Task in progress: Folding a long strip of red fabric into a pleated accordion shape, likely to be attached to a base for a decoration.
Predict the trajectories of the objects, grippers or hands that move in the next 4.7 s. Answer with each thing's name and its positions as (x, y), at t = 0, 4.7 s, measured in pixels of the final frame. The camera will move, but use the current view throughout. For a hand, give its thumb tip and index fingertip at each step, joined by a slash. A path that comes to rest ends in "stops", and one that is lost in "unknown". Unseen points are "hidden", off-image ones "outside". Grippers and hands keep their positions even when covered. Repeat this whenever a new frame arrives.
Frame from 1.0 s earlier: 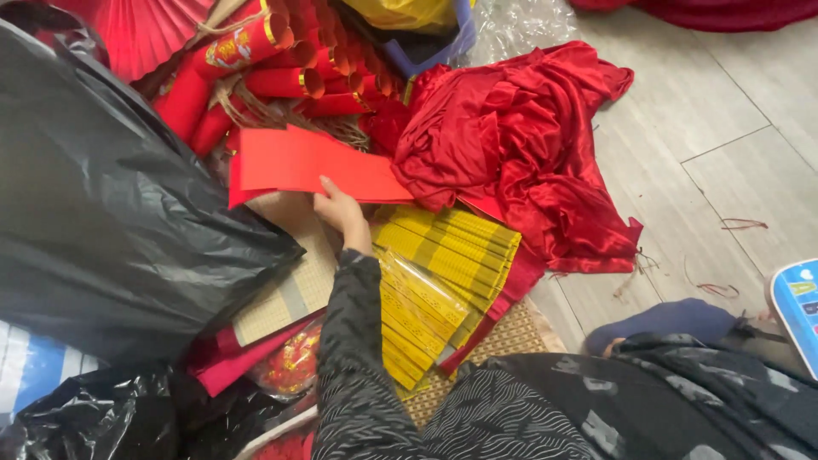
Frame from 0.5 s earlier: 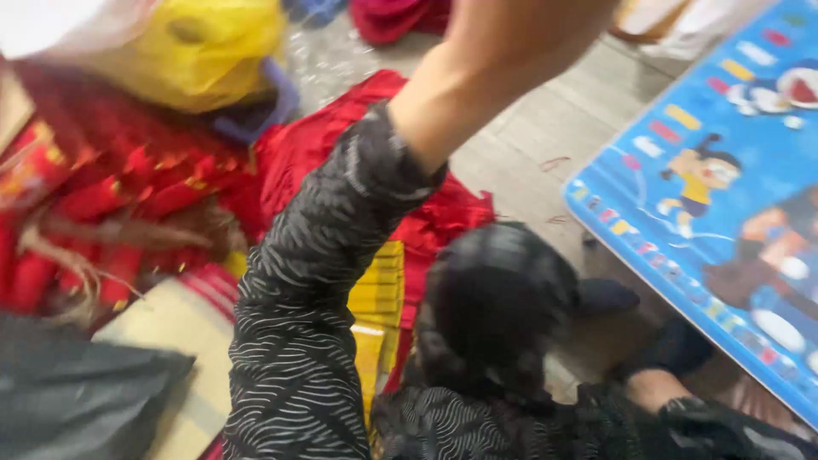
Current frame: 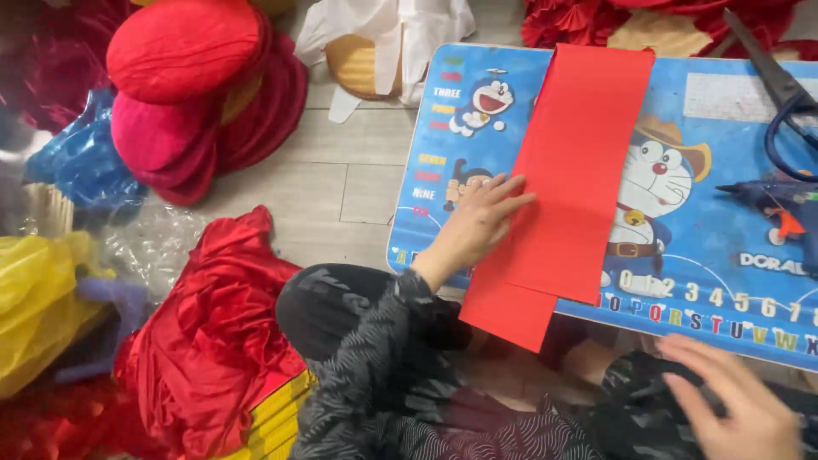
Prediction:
long red fabric strip: (569, 185) (561, 130)
dark hot glue gun: (780, 204) outside
right hand: (648, 376)/(643, 344) outside

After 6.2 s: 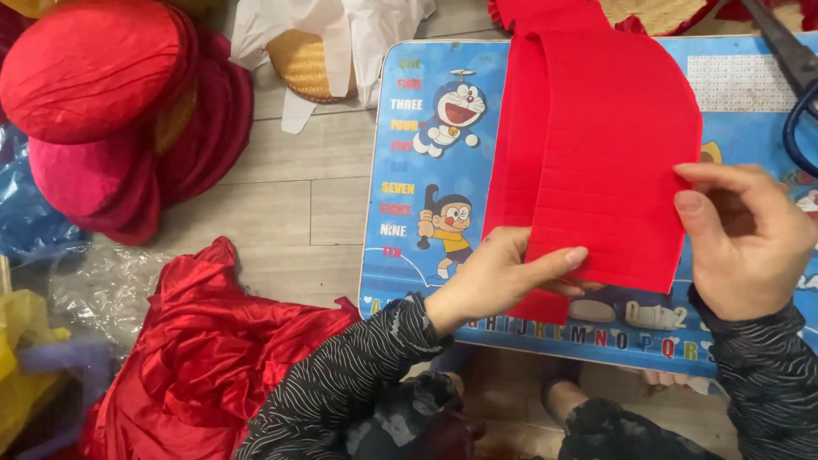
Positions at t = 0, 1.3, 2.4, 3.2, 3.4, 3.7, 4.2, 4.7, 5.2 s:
long red fabric strip: (601, 160) (572, 150) (577, 155) (576, 154) (578, 157) (583, 157) (578, 155) (588, 153) (571, 148)
left hand: (575, 262)/(583, 263) (553, 278)/(521, 193) (550, 290)/(558, 269) (549, 292)/(555, 264) (555, 295)/(565, 263) (561, 295)/(569, 256) (558, 288)/(565, 268) (565, 277)/(571, 242) (560, 275)/(564, 249)
right hand: (680, 197)/(691, 177) (604, 275)/(610, 258) (620, 296)/(628, 276) (614, 297)/(615, 269) (621, 297)/(624, 259) (620, 298)/(629, 257) (616, 294)/(620, 276) (622, 280)/(635, 255) (624, 276)/(629, 257)

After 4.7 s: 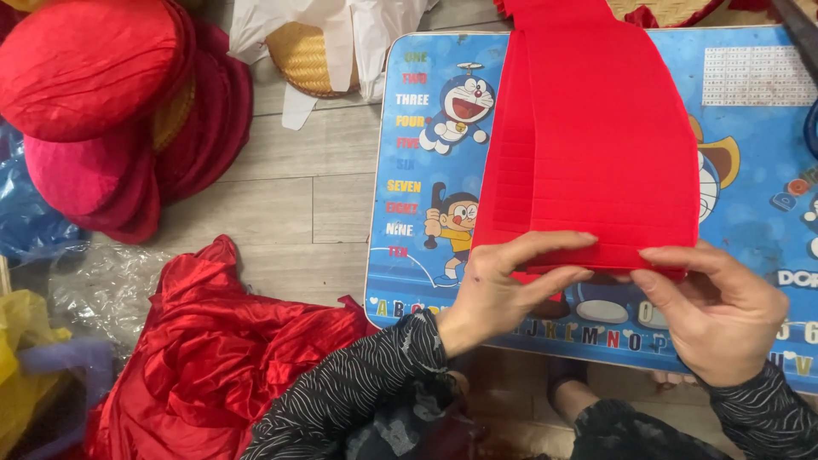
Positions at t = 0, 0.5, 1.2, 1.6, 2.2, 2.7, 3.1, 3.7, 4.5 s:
long red fabric strip: (601, 151) (582, 147) (594, 145) (582, 145) (590, 147) (592, 146) (583, 146) (589, 148) (605, 121)
left hand: (580, 281)/(587, 245) (574, 279)/(579, 253) (571, 277)/(576, 258) (566, 284)/(574, 253) (564, 284)/(565, 265) (568, 288)/(577, 246) (570, 291)/(577, 261) (565, 280)/(569, 260) (571, 273)/(576, 250)
right hand: (637, 283)/(651, 258) (639, 278)/(646, 260) (630, 286)/(642, 259) (633, 285)/(641, 264) (625, 291)/(630, 273) (626, 289)/(643, 253) (633, 294)/(651, 270) (623, 286)/(634, 268) (628, 281)/(638, 257)

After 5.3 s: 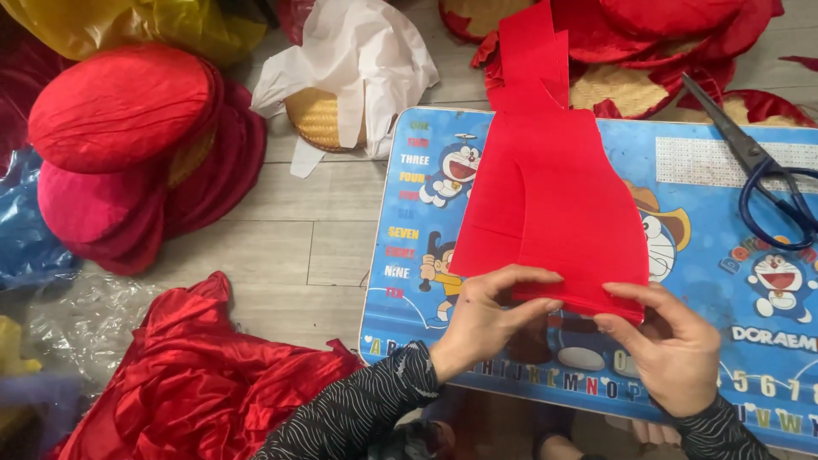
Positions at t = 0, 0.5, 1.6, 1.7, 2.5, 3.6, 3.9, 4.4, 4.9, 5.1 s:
long red fabric strip: (567, 202) (560, 206) (567, 209) (567, 210) (565, 211) (570, 210) (572, 210) (571, 209) (563, 212) (581, 214)
left hand: (552, 310)/(555, 282) (552, 319)/(553, 294) (555, 321)/(559, 282) (555, 322)/(558, 279) (557, 323)/(554, 303) (561, 332)/(564, 291) (559, 324)/(563, 295) (555, 321)/(555, 302) (556, 328)/(552, 307) (560, 332)/(556, 313)
right hand: (600, 327)/(610, 291) (603, 326)/(612, 301) (611, 332)/(623, 299) (610, 332)/(623, 298) (608, 332)/(618, 313) (619, 332)/(629, 296) (616, 333)/(627, 304) (618, 332)/(630, 310) (622, 334)/(626, 309) (627, 343)/(638, 322)

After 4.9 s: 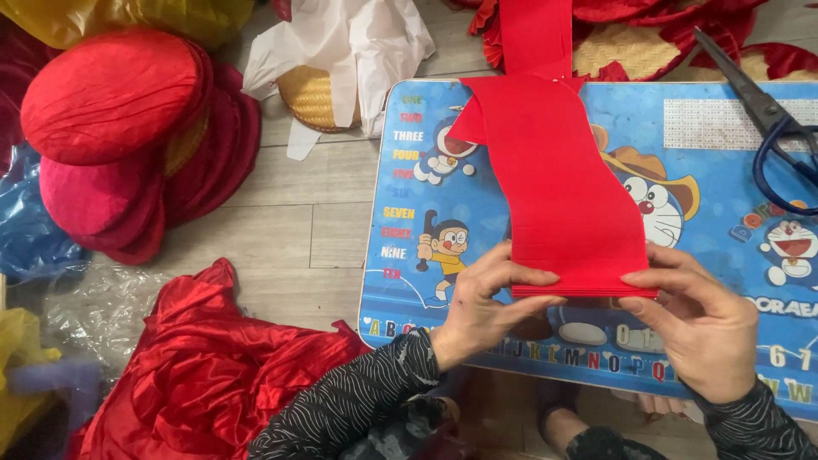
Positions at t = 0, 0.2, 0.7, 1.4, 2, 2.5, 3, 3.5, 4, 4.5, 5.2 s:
long red fabric strip: (560, 181) (579, 182) (589, 184) (568, 181) (574, 183) (571, 187) (600, 190) (599, 185) (583, 183) (587, 183) (580, 183)
left hand: (554, 304)/(549, 282) (558, 308)/(553, 288) (559, 304)/(557, 257) (558, 303)/(558, 273) (558, 314)/(565, 283) (555, 316)/(560, 290) (557, 315)/(559, 290) (562, 307)/(564, 264) (561, 304)/(561, 279) stops
right hand: (625, 307)/(629, 280) (630, 315)/(642, 294) (629, 318)/(645, 279) (630, 311)/(633, 281) (627, 323)/(634, 282) (625, 337)/(627, 288) (624, 328)/(636, 296) (628, 319)/(644, 287) (624, 311)/(636, 280) (626, 318)/(638, 288) (624, 321)/(640, 281)

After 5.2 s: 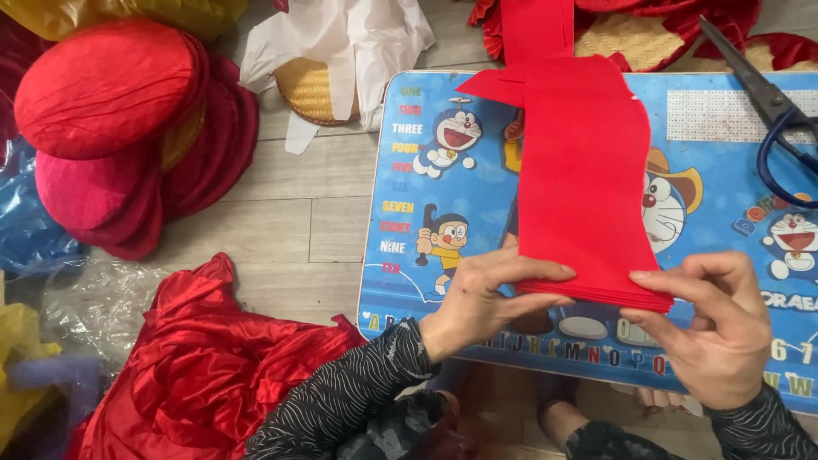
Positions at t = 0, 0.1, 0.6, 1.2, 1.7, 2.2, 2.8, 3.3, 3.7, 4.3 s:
long red fabric strip: (583, 176) (580, 179) (594, 176) (640, 177) (604, 179) (592, 179) (601, 185) (612, 189) (624, 190) (604, 187)
left hand: (559, 305)/(565, 273) (559, 304)/(564, 273) (562, 308)/(566, 280) (565, 316)/(565, 286) (564, 311)/(572, 262) (565, 310)/(568, 276) (563, 316)/(569, 285) (565, 312)/(563, 281) (570, 312)/(571, 276) (568, 306)/(569, 253)
right hand: (627, 316)/(643, 276) (624, 319)/(638, 271) (627, 324)/(639, 291) (632, 330)/(649, 299) (633, 327)/(650, 276) (629, 321)/(644, 279) (632, 327)/(642, 297) (632, 323)/(642, 288) (636, 321)/(651, 285) (627, 321)/(640, 272)

